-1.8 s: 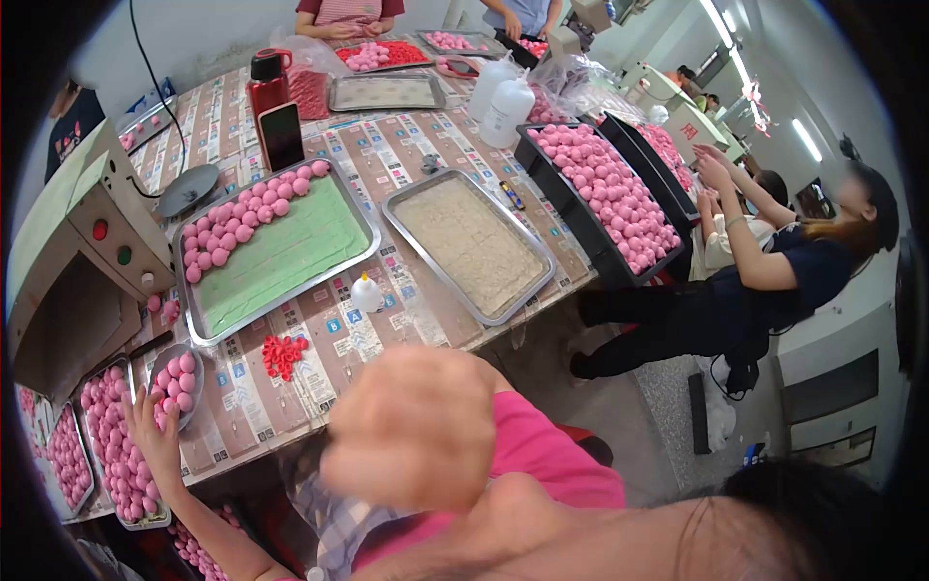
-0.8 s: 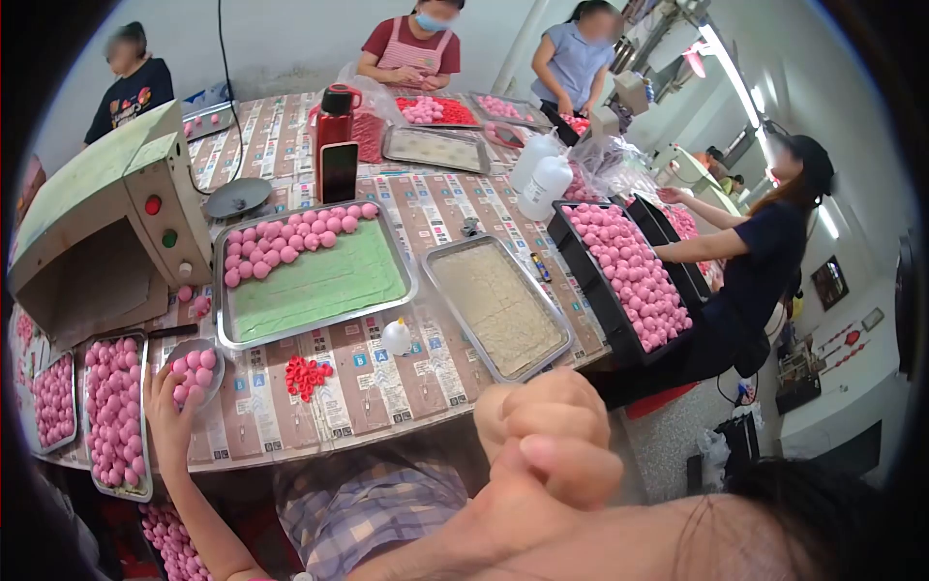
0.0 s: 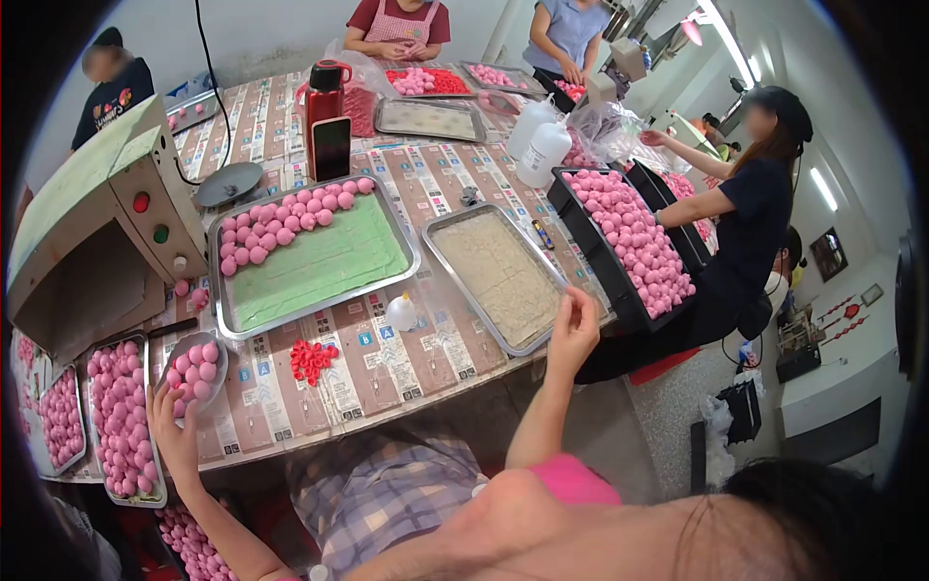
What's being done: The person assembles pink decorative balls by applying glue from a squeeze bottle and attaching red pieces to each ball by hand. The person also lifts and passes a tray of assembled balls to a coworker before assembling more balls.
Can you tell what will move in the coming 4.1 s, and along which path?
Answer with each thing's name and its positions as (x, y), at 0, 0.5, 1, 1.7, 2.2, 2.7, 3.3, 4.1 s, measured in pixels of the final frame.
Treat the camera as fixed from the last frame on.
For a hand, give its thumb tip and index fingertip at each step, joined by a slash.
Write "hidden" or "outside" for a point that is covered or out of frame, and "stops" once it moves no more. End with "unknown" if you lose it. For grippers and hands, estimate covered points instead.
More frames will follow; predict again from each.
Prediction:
metal tray with beige liner: (495, 277) (495, 278) (498, 272) (268, 329) (135, 358) (113, 365) (121, 385) (116, 349)
metal tray heaped with pink balls: (123, 420) (123, 420) (123, 420) (120, 434) (116, 470) (118, 558) (94, 526) (81, 461)
left hand: (188, 404)/(178, 395) (183, 402)/(175, 392) (137, 496)/(127, 492) (141, 489)/(139, 482) (146, 521)/(139, 512) outside outside/(145, 570) (127, 508)/(123, 497)
right hand: (563, 297)/(575, 287) (545, 327)/(544, 340) (569, 315)/(568, 312) (428, 312)/(423, 280) (202, 322)/(205, 279) (140, 316)/(140, 283) (114, 345)/(110, 335) (142, 343)/(143, 340)

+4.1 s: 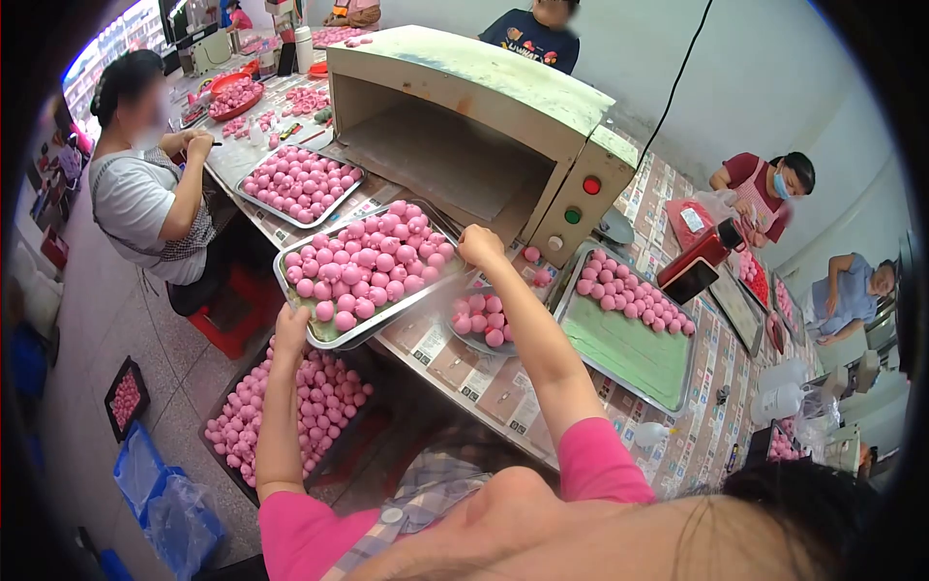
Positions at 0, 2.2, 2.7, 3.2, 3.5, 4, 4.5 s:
metal tray heaped with pink balls: (372, 267) (417, 255) stops

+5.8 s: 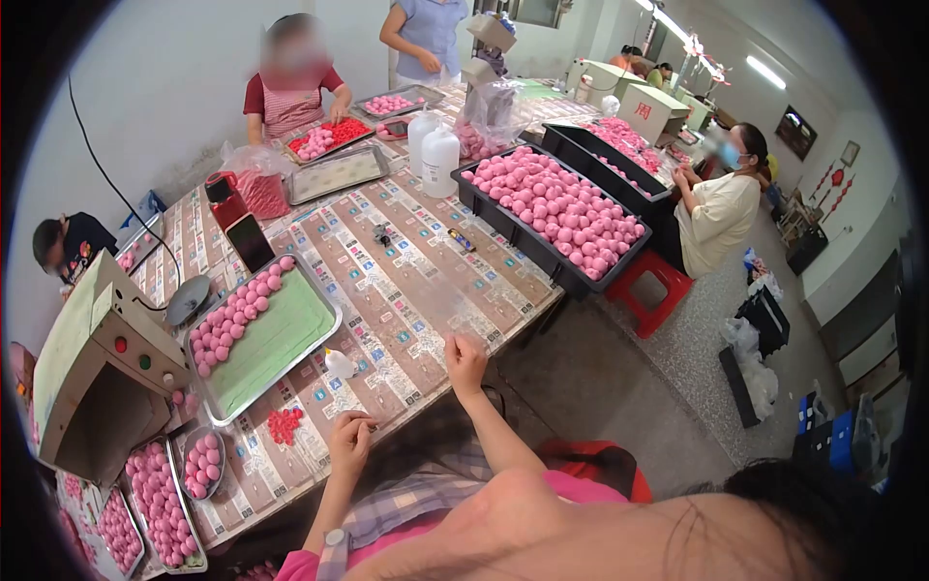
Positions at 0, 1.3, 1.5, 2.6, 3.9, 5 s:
black crate full of pink balls: (553, 209) (553, 209) (556, 213) (540, 238) (583, 201) (569, 128)
left hand: (365, 426)/(374, 425) (511, 213)/(511, 218) (521, 167)/(516, 167) (489, 150)/(472, 172) (518, 103)/(526, 120) (538, 60)/(541, 66)
right hand: (450, 337)/(457, 350) (635, 265)/(628, 266) (627, 255)/(623, 259) (620, 254)/(619, 264) (685, 192)/(684, 199) (647, 113)/(646, 119)

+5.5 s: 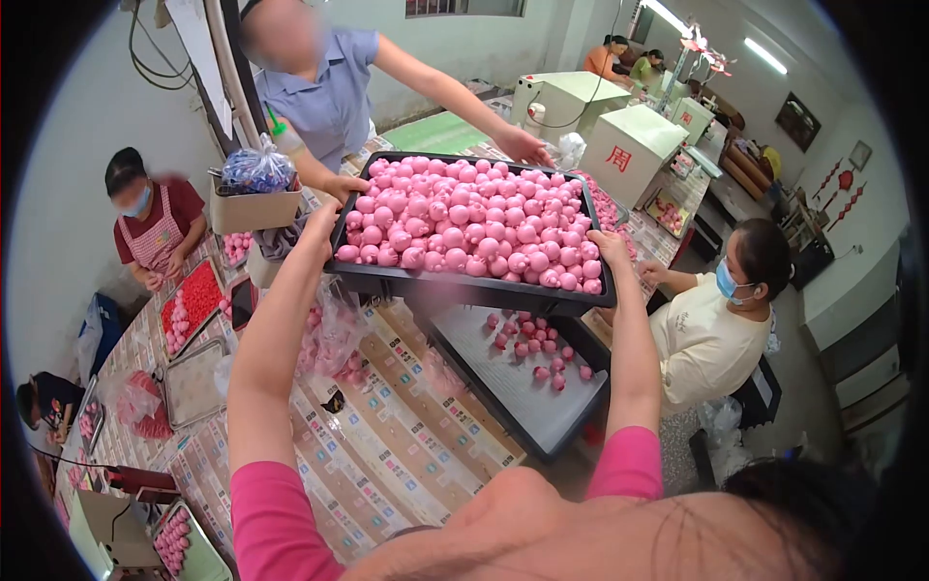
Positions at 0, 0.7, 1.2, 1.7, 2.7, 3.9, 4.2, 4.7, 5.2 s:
black crate full of pink balls: (472, 225) (466, 199) (293, 454) stops
left hand: (340, 195)/(351, 206) (345, 186)/(345, 197) (324, 297)/(330, 277) outside outside outside stops
right hand: (588, 231)/(585, 236) (582, 199)/(578, 201) (594, 225)/(589, 217) (400, 563)/(390, 555) outside outside stops

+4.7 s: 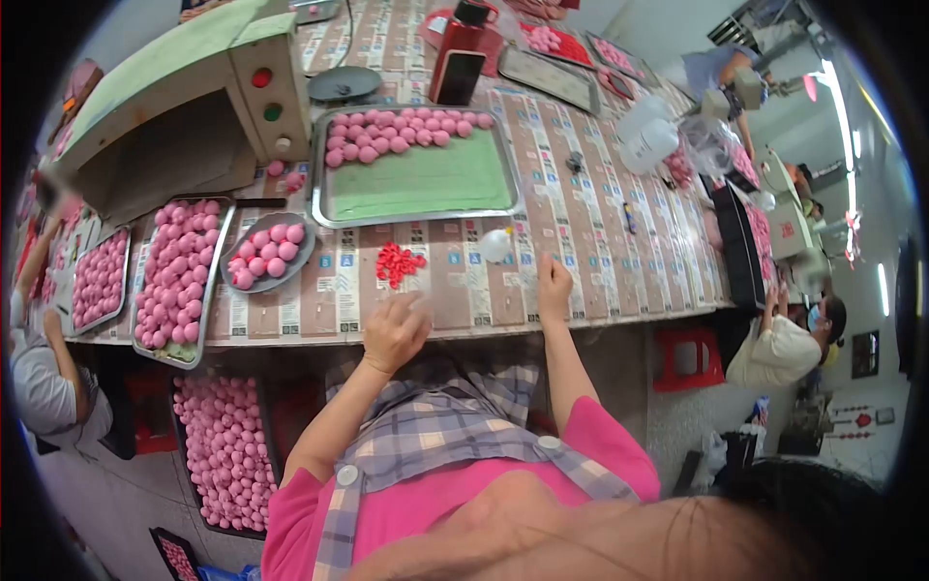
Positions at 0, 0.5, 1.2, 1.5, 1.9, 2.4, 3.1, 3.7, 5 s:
left hand: (426, 317)/(427, 307) (430, 319)/(433, 308) (421, 317)/(428, 305) (422, 316)/(429, 307) (424, 320)/(431, 312) (506, 401)/(507, 399) (405, 388)/(408, 385) (559, 400)/(560, 397) unknown
right hand: (546, 256)/(546, 272) (549, 255)/(546, 275) (555, 258)/(549, 273) (558, 257)/(550, 272) (558, 262)/(549, 276) (350, 443)/(350, 430) (373, 435)/(374, 424) (360, 449)/(329, 430) (834, 466)/(863, 454)

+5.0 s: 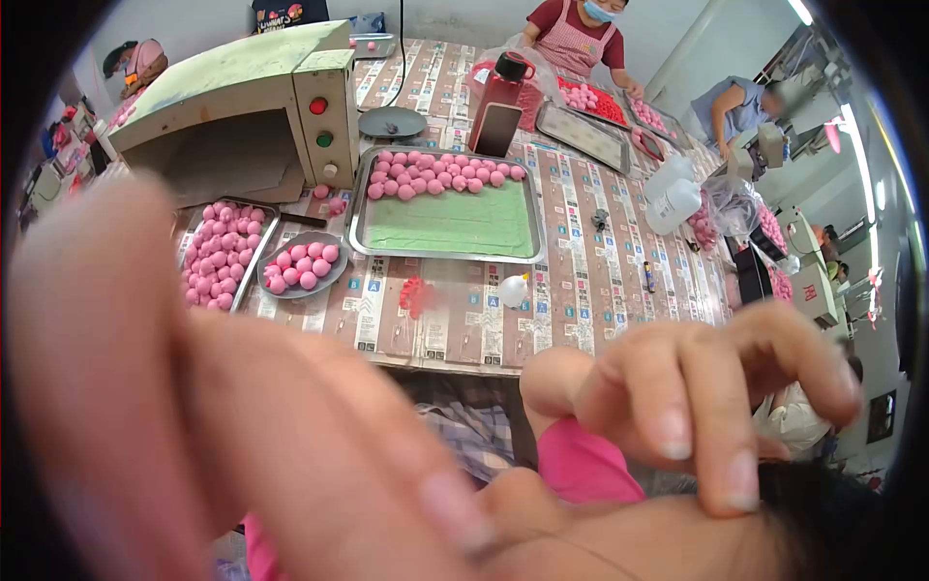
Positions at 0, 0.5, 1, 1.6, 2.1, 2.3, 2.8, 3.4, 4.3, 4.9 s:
small white glue bottle with yellow nozzle: (512, 290) (512, 290) (512, 290) (512, 290) (512, 290) (513, 289) (523, 291) (475, 311) (480, 311) (517, 307)
right hand: (792, 463)/(825, 441) (711, 542)/(766, 527) (677, 382)/(675, 333) (572, 301)/(565, 293) (525, 298)/(538, 284) (506, 296)/(524, 281) (511, 293)/(520, 282) (467, 318)/(471, 296) (472, 315)/(475, 300) (511, 310)/(524, 299)

